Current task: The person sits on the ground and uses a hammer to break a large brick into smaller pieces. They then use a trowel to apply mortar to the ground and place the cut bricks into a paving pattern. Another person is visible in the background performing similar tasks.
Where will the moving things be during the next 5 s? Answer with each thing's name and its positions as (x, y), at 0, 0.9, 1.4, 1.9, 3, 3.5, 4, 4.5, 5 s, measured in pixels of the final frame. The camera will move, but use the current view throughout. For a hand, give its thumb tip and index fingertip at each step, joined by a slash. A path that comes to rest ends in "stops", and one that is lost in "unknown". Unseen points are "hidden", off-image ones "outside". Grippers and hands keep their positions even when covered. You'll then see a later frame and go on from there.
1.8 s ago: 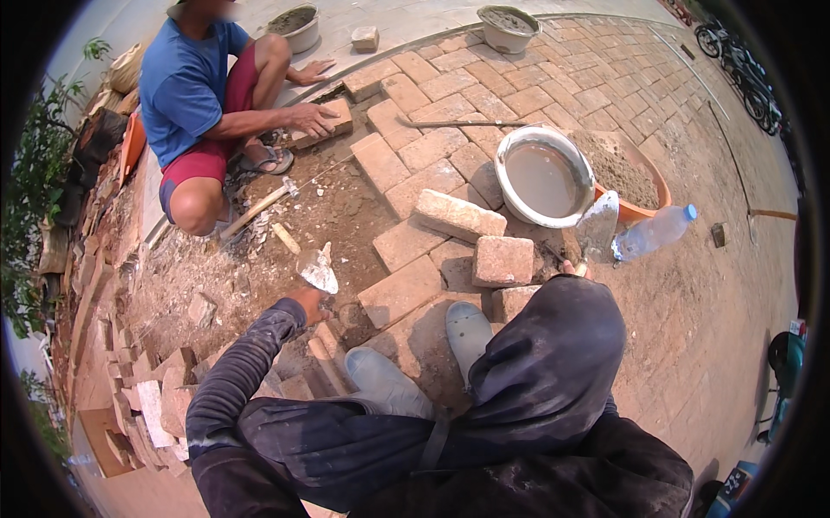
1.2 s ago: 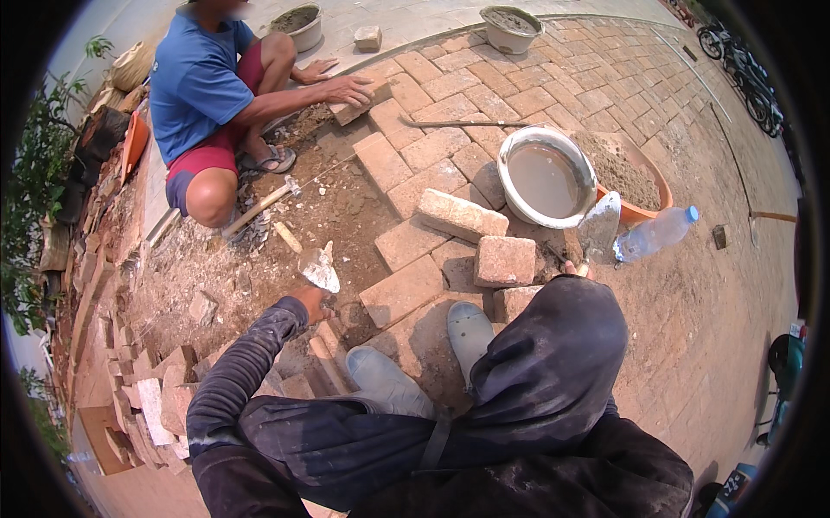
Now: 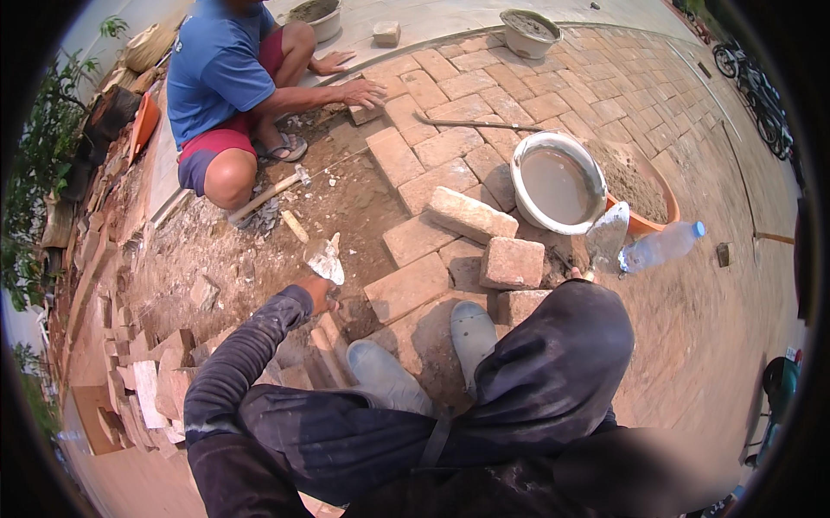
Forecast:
large mortar trowel with wooden handle: (604, 240) (604, 242) (579, 110) (405, 88) (390, 78) (426, 97) (517, 131) (543, 152) (442, 151)
left hand: (335, 308)/(330, 288) (336, 307)/(329, 289) (307, 268)/(297, 249) (338, 352)/(320, 337) (339, 351)/(326, 338) (338, 356)/(326, 342) (317, 347)/(305, 339) (321, 352)/(315, 351) (318, 356)/(315, 354)
right hand: (575, 265)/(579, 272) (576, 262)/(580, 269) (563, 167)/(570, 171) (414, 112)/(416, 104) (395, 109)/(399, 91) (436, 138)/(440, 124) (486, 202)/(499, 196) (509, 217)/(519, 213) (462, 205)/(471, 192)

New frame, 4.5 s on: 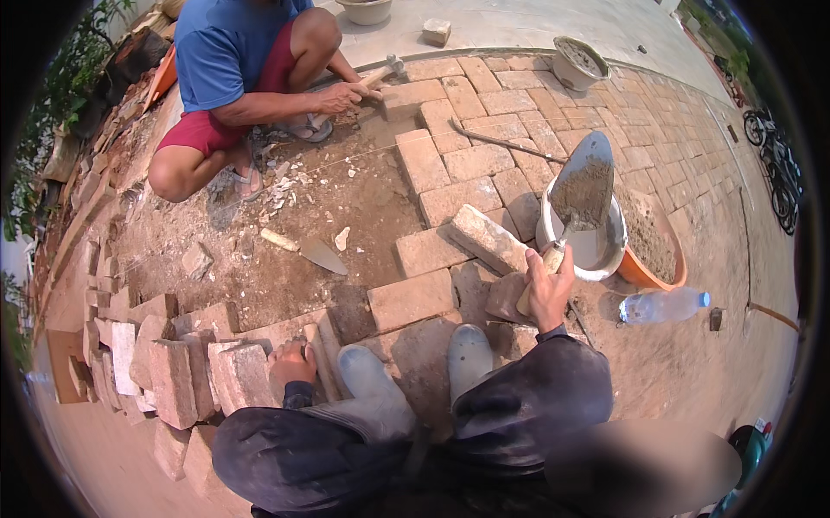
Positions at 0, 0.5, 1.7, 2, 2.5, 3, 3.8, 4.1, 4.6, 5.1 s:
large mortar trowel with wooden handle: (580, 194) (476, 169) (566, 205) (524, 201) (521, 214) stops
right hand: (532, 252)/(542, 249) (486, 229)/(496, 216) (557, 279)/(567, 271) (530, 266)/(545, 252) (523, 273)/(540, 258) stops

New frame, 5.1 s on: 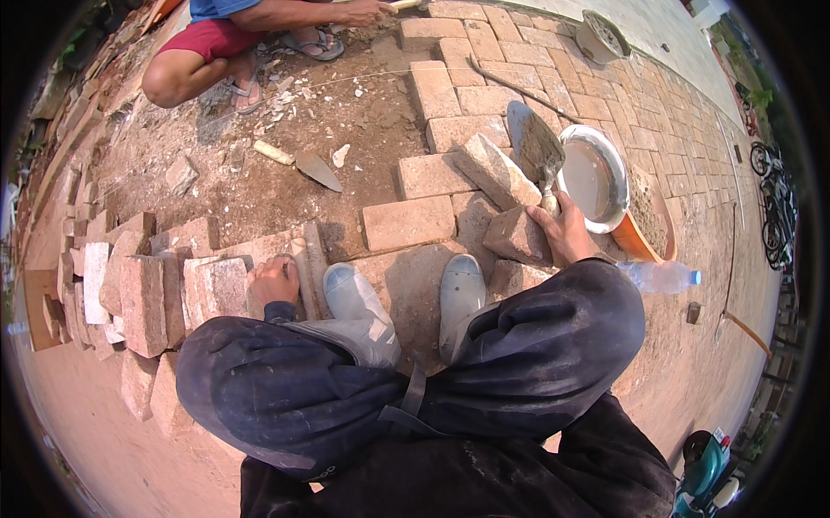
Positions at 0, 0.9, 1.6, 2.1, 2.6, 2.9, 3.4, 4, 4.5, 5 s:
large mortar trowel with wooden handle: (537, 150) (538, 150) (638, 158) (650, 180) (647, 178) (646, 175) (641, 172) (638, 175) (638, 169) (608, 96)
left hand: (291, 264)/(286, 262) (292, 263)/(288, 262) (290, 265)/(287, 264) (289, 267)/(285, 266) (289, 267)/(286, 266) (290, 267)/(287, 266) (287, 267)/(284, 266) (290, 265)/(287, 265) (294, 267)/(289, 264) (316, 330)/(286, 310)
right hand: (531, 210)/(547, 200) (533, 211)/(549, 201) (589, 200)/(595, 208) (582, 203)/(587, 214) (581, 202)/(586, 212) (580, 202)/(586, 211) (577, 200)/(582, 209) (574, 203)/(578, 212) (575, 200)/(580, 209) (571, 160)/(577, 166)

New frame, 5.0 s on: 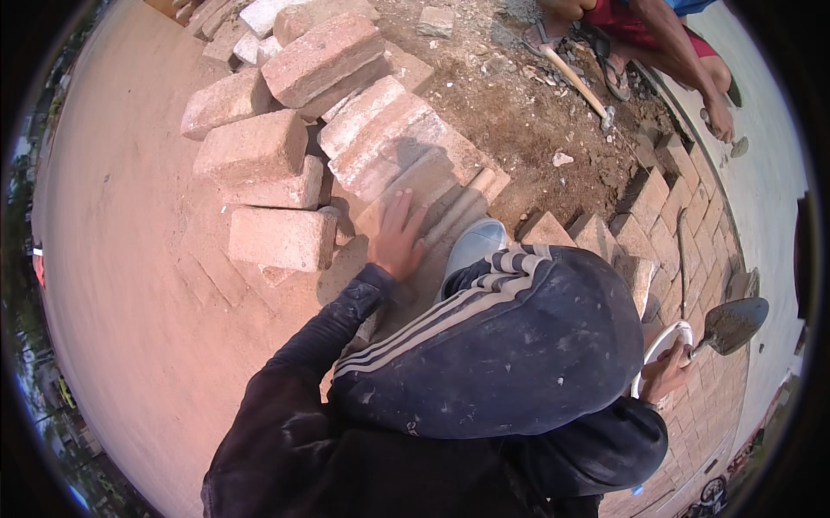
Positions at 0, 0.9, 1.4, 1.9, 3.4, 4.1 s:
large mortar trowel with wooden handle: (730, 328) (695, 231) (690, 260) (697, 259) (480, 146) (632, 231)
pink paving brick with whitish patches: (385, 146) (385, 146) (388, 138) (368, 138) (424, 114) (429, 108)
left hand: (420, 241)/(421, 204) (402, 256)/(385, 221) (420, 147)/(385, 101) (388, 151)/(350, 105) (414, 129)/(405, 73) (429, 107)/(419, 59)
right hand: (679, 335)/(676, 341) (674, 290)/(683, 302) (667, 317)/(678, 327) (662, 314)/(665, 323) (470, 198)/(479, 187) (636, 304)/(648, 280)

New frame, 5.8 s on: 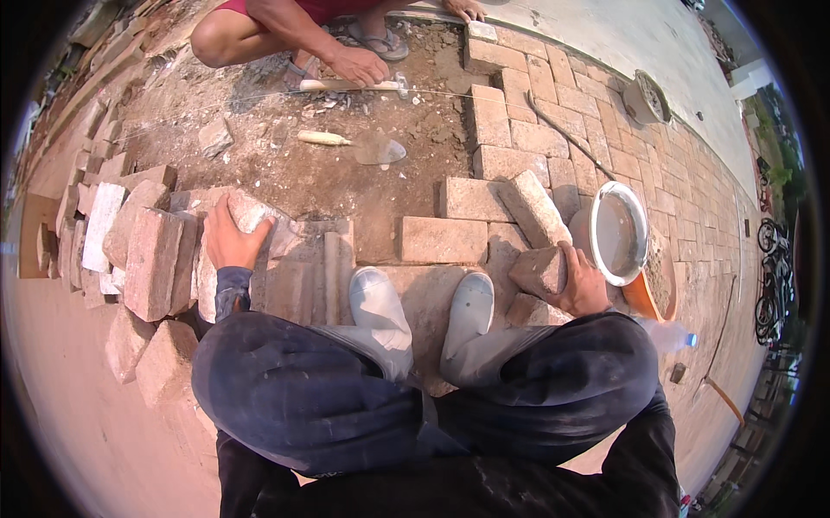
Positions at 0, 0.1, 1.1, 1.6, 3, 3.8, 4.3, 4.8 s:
right hand: (553, 299)/(566, 243) (552, 299)/(565, 242) (539, 283)/(540, 232) (550, 290)/(553, 236) (551, 292)/(554, 236) (548, 290)/(555, 233) stops

